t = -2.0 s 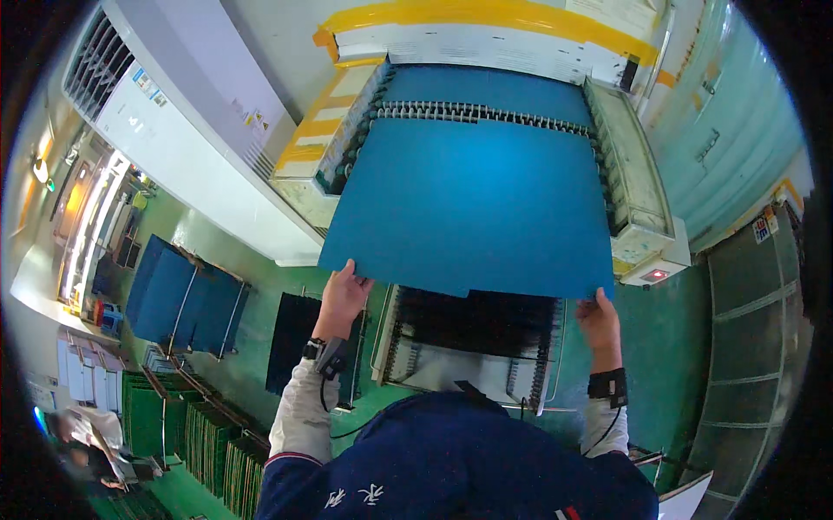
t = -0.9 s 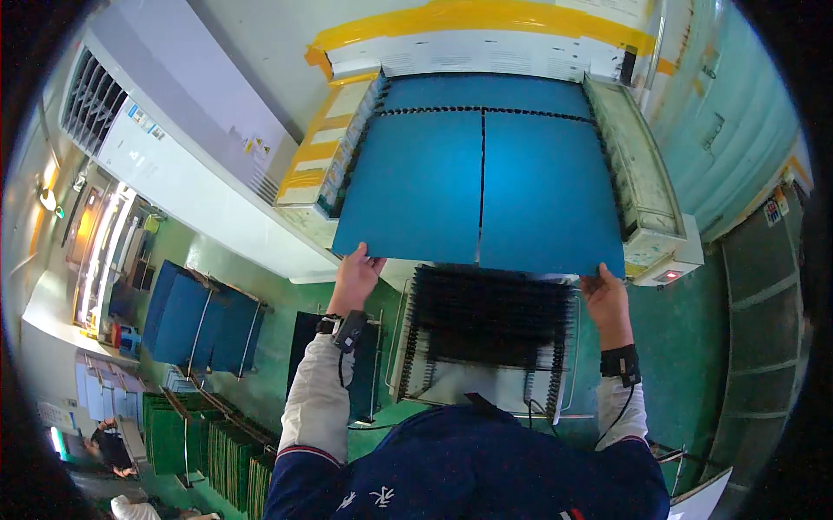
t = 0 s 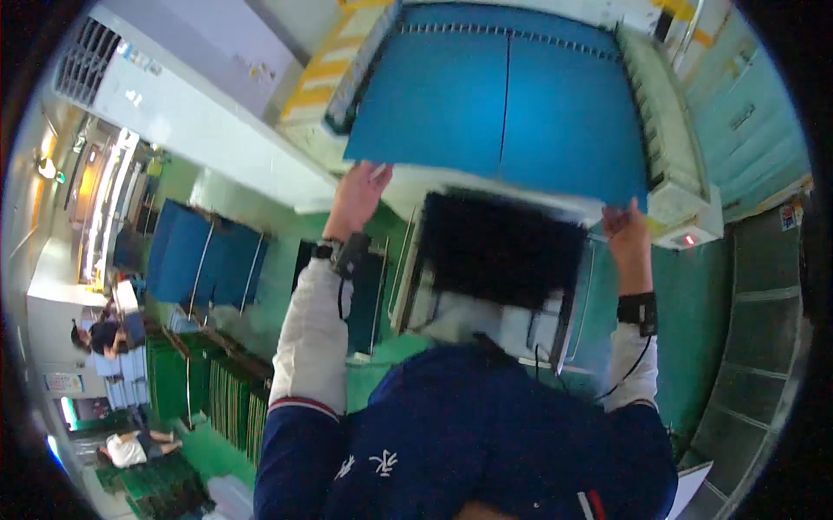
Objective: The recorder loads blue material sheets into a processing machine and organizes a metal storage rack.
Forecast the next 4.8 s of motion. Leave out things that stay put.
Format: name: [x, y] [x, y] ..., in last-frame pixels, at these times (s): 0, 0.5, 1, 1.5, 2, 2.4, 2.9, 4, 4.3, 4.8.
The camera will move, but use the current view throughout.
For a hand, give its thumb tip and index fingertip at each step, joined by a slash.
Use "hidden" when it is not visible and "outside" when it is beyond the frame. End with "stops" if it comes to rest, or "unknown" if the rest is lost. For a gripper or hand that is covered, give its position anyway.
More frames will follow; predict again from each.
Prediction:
blue sheet: [433, 99] [444, 44] stops
blue sheet: [575, 117] [546, 120] stops
left hand: [363, 164]/[370, 160] [337, 296]/[345, 289] [347, 347]/[353, 342] [349, 369]/[355, 361] [348, 370]/[354, 363] [345, 376]/[351, 369] [343, 368]/[349, 363] [355, 362]/[360, 356] [350, 369]/[355, 362] [358, 350]/[365, 345]
right hand: [631, 204]/[617, 205] [489, 312]/[490, 294] [489, 317]/[486, 293] [491, 319]/[480, 293] [487, 325]/[478, 297] [486, 324]/[478, 298] [481, 326]/[475, 300] [481, 313]/[477, 302] [472, 308]/[468, 295] [496, 301]/[499, 292]

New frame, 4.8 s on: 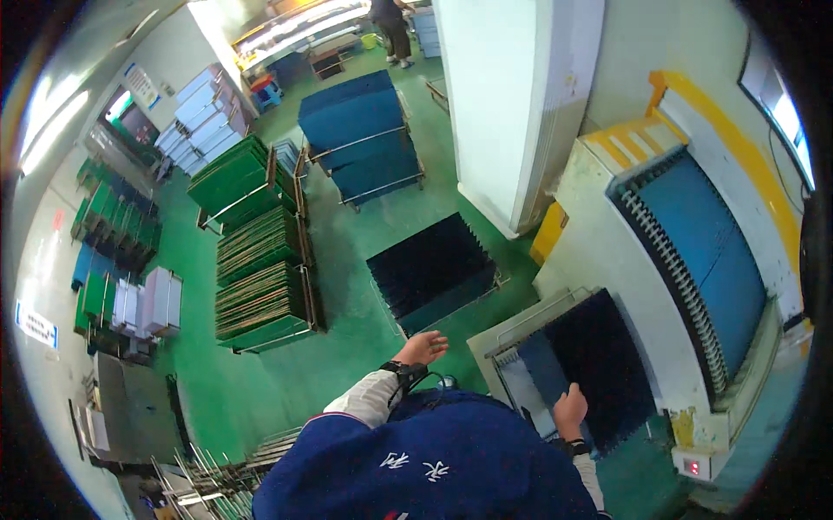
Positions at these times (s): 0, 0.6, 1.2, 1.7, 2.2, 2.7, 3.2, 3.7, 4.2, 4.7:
blue sheet: [547, 374] [569, 373] [623, 329] [616, 324] [632, 327] [643, 329] [634, 310] [630, 280] [643, 271] [642, 259]
blue sheet: hidden hidden hidden hidden hidden hidden [677, 351] [683, 358] [691, 359] [698, 357]
left hand: [435, 331]/[439, 333] [469, 330]/[475, 336] [544, 346]/[538, 341] [547, 328]/[542, 323] [570, 312]/[563, 300] [570, 316]/[570, 317] [565, 294]/[564, 296] [550, 276]/[556, 278] [568, 267]/[565, 270] [564, 252]/[561, 252]
right hand: [562, 396]/[570, 392] [598, 389]/[607, 393] [670, 360]/[665, 358] [668, 355]/[653, 349] [651, 398]/[635, 387] [655, 407]/[642, 395] [671, 411]/[659, 398] [677, 432]/[667, 419] [662, 445]/[660, 434] [672, 439]/[670, 430]

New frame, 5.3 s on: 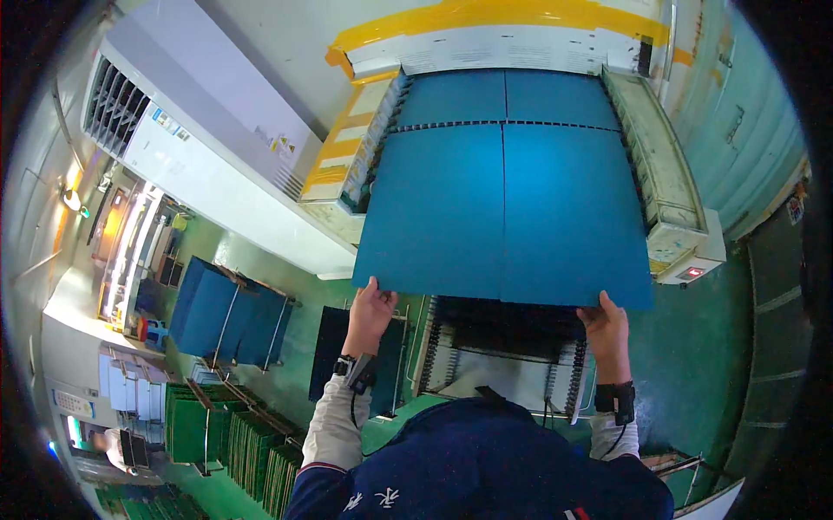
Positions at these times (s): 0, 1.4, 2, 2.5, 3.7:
blue sheet: [435, 208] [437, 192] [435, 184] [422, 200] [422, 200]
blue sheet: [575, 212] [576, 195] [572, 187] [536, 196] [536, 196]
left hand: [371, 276]/[373, 281] [373, 259]/[377, 262] [372, 260]/[379, 255] [364, 323]/[372, 315] [380, 411]/[384, 408]
right hand: [606, 293]/[599, 292] [605, 273]/[600, 275] [605, 263]/[598, 266] [529, 329]/[523, 326] [536, 343]/[542, 331]

